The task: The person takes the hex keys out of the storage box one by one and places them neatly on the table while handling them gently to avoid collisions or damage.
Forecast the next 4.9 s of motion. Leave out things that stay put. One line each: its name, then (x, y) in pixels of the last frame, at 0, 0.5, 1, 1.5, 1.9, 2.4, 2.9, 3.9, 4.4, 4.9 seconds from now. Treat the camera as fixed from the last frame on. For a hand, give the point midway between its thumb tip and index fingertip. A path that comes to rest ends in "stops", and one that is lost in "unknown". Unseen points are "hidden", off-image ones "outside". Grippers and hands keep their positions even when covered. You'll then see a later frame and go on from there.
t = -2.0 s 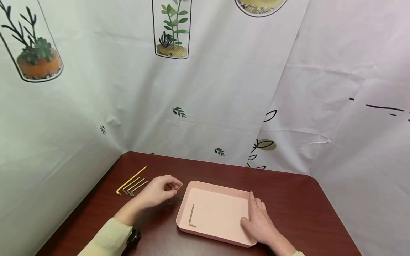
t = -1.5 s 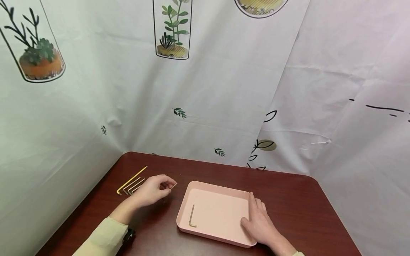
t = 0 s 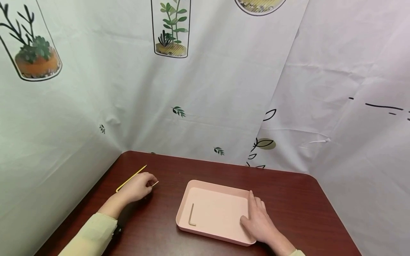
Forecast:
small gold hex key: (152, 186) (150, 186) (148, 186) (146, 186) (146, 186) (145, 184) (145, 185) hidden hidden (141, 188)
left hand: (149, 188) (146, 189) (143, 189) (141, 188) (140, 187) (140, 186) (140, 187) (151, 185) (161, 184) (173, 186)

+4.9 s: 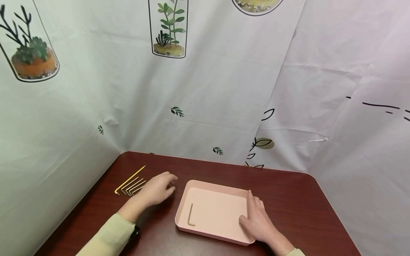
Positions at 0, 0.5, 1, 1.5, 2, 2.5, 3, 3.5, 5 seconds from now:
left hand: (172, 186) (183, 191) (190, 198) (189, 203) (187, 209) (186, 213) (187, 215) (188, 216) (191, 215)

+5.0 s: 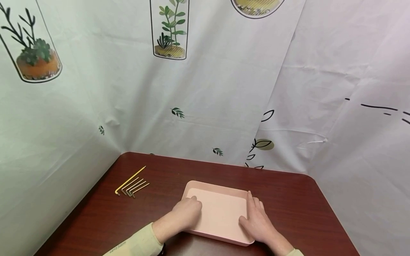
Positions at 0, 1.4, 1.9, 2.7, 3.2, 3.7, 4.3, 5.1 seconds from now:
small gold hex key: hidden (199, 204) (198, 202) (200, 197) (199, 195) (196, 193) (191, 190) (173, 188)
left hand: (191, 215) (195, 209) (194, 205) (198, 199) (199, 195) (194, 192) (189, 190) (170, 189)

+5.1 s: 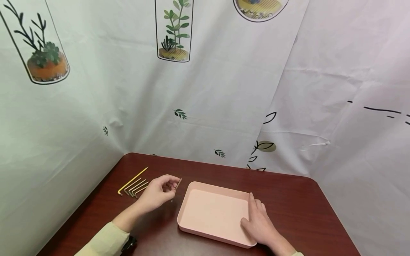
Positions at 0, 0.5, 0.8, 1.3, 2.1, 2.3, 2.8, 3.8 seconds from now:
small gold hex key: (176, 188) (169, 188) (164, 187) (158, 188) (153, 188) (152, 189) stops
left hand: (173, 190) (165, 189) (160, 190) (154, 191) (147, 192) (147, 192) (144, 192) (142, 191)

